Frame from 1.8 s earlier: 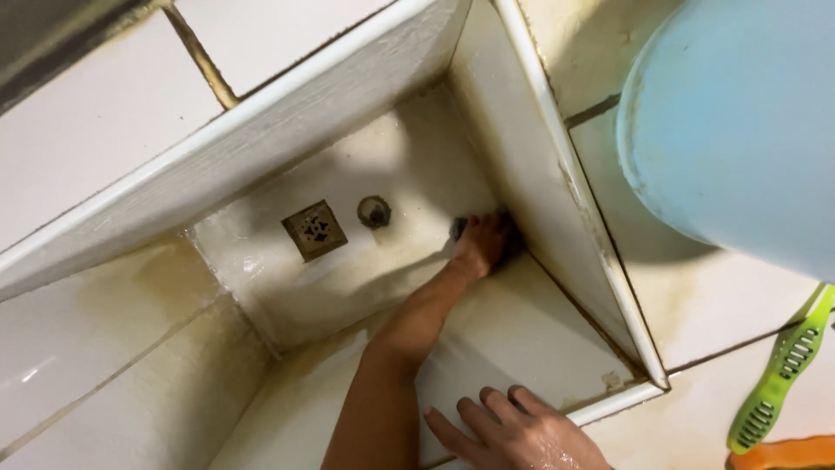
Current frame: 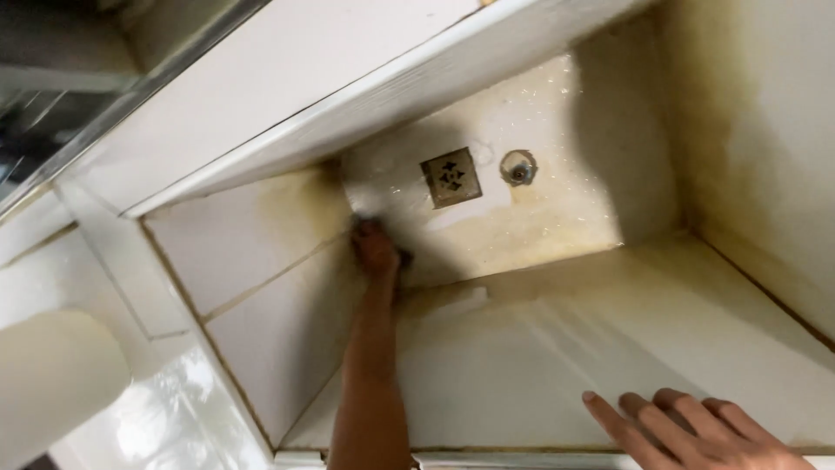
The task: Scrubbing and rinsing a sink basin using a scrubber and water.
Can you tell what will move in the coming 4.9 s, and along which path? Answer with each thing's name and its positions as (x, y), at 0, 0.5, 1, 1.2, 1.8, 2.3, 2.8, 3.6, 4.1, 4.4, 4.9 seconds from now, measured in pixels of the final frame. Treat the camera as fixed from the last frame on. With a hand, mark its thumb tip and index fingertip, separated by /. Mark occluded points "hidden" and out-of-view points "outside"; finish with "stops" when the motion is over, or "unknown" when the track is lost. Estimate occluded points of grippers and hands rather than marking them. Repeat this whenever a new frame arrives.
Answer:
gray mesh scrubbing pad: (378, 242) (368, 207) (508, 119) (381, 159) (367, 210) (363, 210) (390, 230) (433, 231) (510, 250) (475, 251) (438, 278)
left hand: (392, 218)/(394, 223) (350, 198)/(347, 177) (519, 154)/(519, 113) (393, 169)/(393, 157) (380, 240)/(370, 198) (378, 207)/(375, 203) (417, 241)/(412, 228) (448, 232)/(445, 228) (506, 268)/(521, 251) (480, 269)/(495, 260) (442, 286)/(453, 280)
right hand: (618, 461)/(596, 390) (608, 447)/(591, 397) (620, 436)/(590, 392) (608, 453)/(591, 401) (643, 454)/(598, 411) (632, 451)/(592, 407) outside/(584, 406) (599, 462)/(579, 401) outside/(588, 413) outside/(581, 407) outside/(591, 409)

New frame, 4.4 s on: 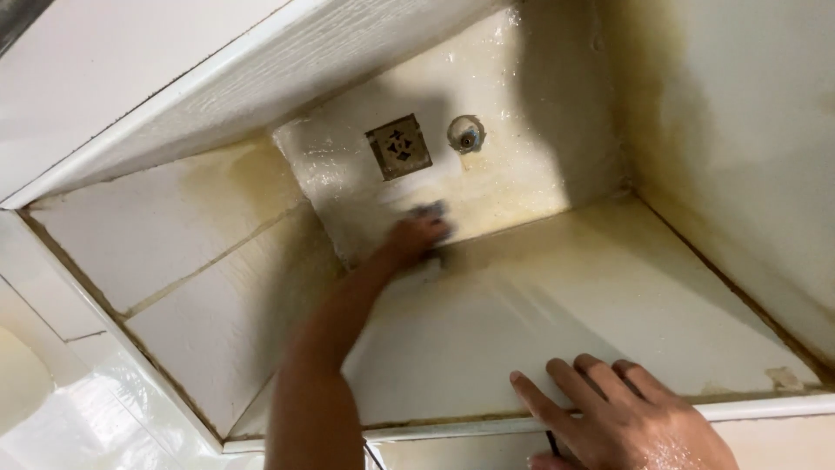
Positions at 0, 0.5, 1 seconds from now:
gray mesh scrubbing pad: (429, 223) (394, 253) (578, 193)
left hand: (435, 241)/(449, 231) (398, 260)/(409, 254) (563, 210)/(574, 195)
right hand: (527, 450)/(519, 373) (534, 452)/(527, 375) (534, 469)/(523, 378)

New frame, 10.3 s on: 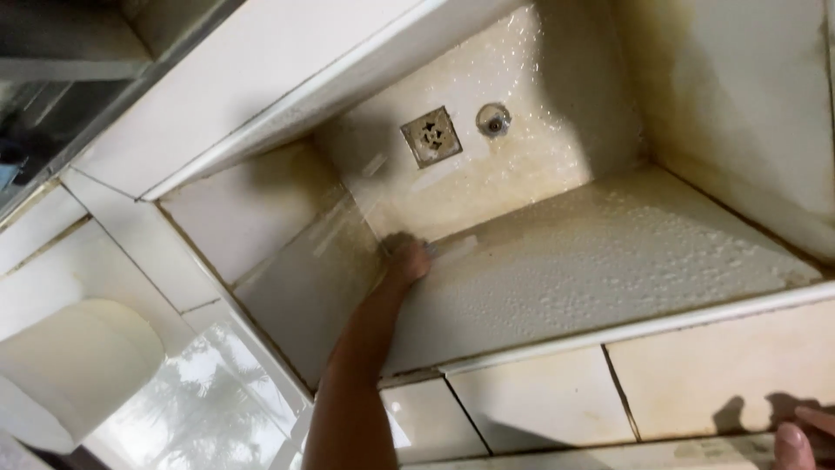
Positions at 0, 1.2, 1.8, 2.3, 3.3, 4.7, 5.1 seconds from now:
gray mesh scrubbing pad: (398, 245) (375, 195) outside (748, 145) (466, 307) (550, 197) (486, 223)
left hand: (425, 255)/(422, 243) (315, 166)/(339, 91) outside unknown
right hand: (796, 428)/(792, 409) (766, 387)/(772, 388) (807, 440)/(794, 430) (787, 418)/(774, 412) (736, 388)/(738, 380) (743, 412)/(745, 399) (746, 410)/(762, 391)

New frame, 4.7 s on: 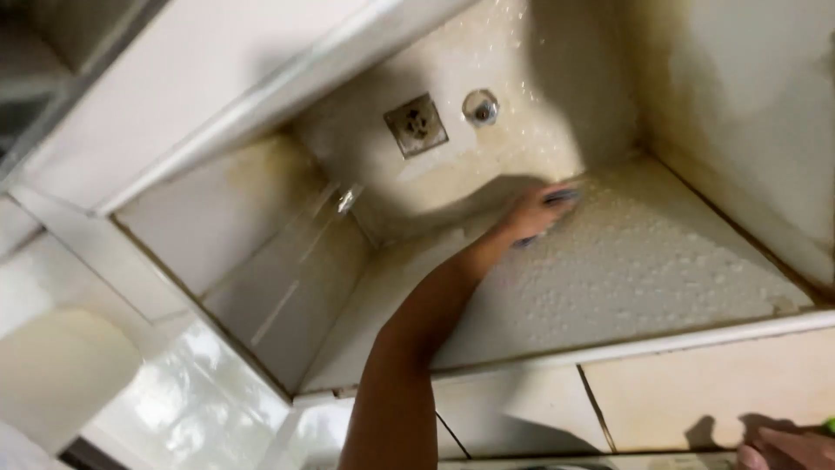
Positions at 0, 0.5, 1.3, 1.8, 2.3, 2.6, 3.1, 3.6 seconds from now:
gray mesh scrubbing pad: (555, 202) (487, 229) (628, 237) (714, 224) (547, 297) (661, 225) (633, 182) (714, 5)
left hand: (551, 211)/(553, 196) (491, 203)/(504, 203) (610, 250)/(623, 226) (740, 235)/(721, 232) (565, 305)/(571, 284) (679, 218)/(675, 209) (632, 190)/(650, 177) (710, 25)/outside
right hand: (741, 427)/(744, 413) (745, 449)/(763, 428) (736, 417)/(754, 400) (760, 438)/(778, 429) (763, 435)/(771, 431) (764, 434)/(774, 429) (736, 446)/(749, 431) (746, 434)/(762, 420)

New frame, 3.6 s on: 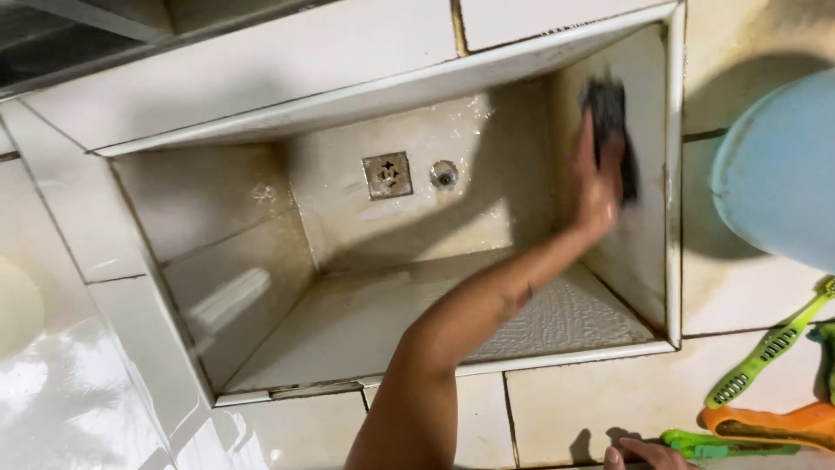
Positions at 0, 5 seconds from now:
gray mesh scrubbing pad: (609, 134) (544, 114)
left hand: (607, 144)/(585, 121) (543, 81)/(536, 74)

